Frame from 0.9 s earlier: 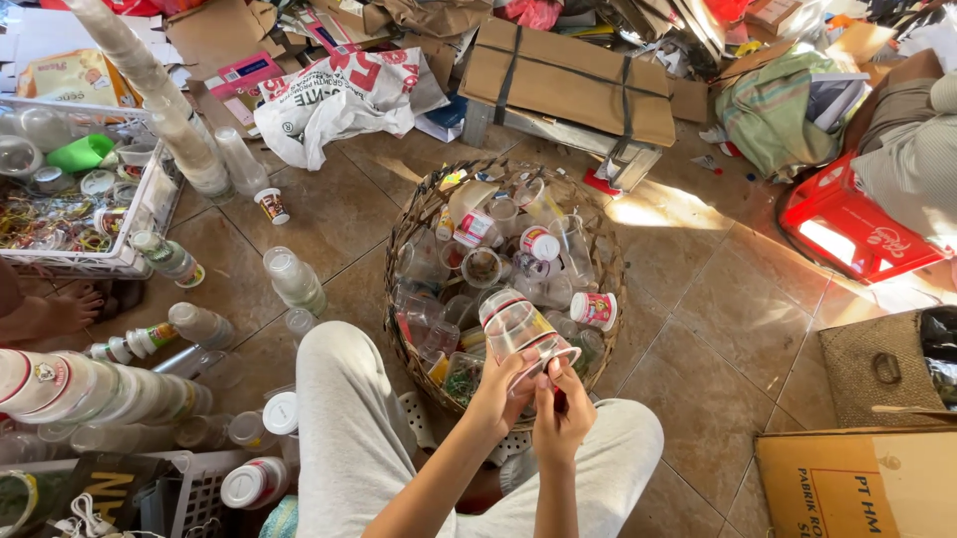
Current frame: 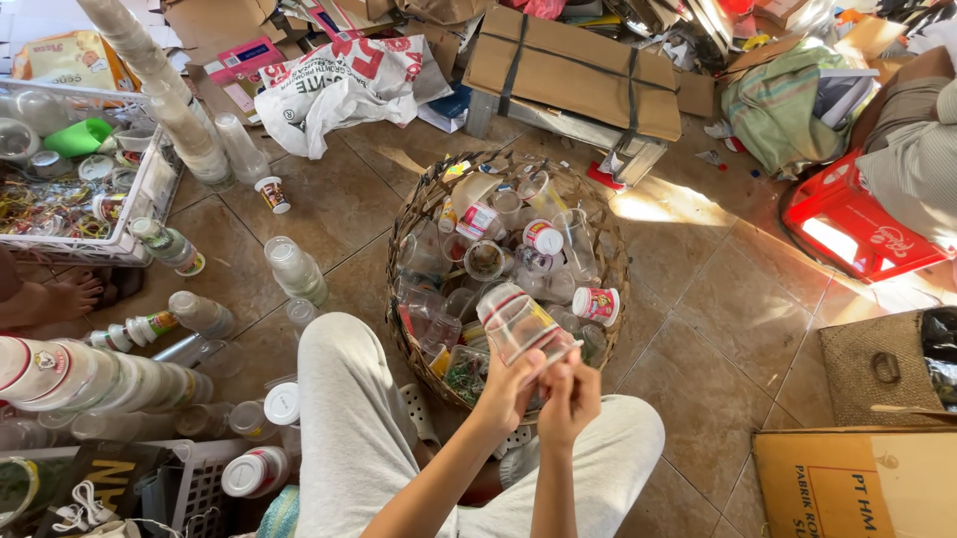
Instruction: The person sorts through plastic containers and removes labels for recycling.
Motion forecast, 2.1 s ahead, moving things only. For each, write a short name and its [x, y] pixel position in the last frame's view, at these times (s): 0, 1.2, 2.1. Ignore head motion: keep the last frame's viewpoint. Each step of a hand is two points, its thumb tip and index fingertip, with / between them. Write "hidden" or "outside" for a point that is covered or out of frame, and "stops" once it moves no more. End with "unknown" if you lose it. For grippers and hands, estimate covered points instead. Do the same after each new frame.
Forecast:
stack of clear plastic cups: [523, 329] [507, 322] [501, 323]
left hand: [545, 361]/[540, 318] [517, 334]/[512, 307] [520, 338]/[502, 310]
right hand: [563, 368]/[559, 373] [514, 367]/[517, 360] [542, 358]/[534, 351]

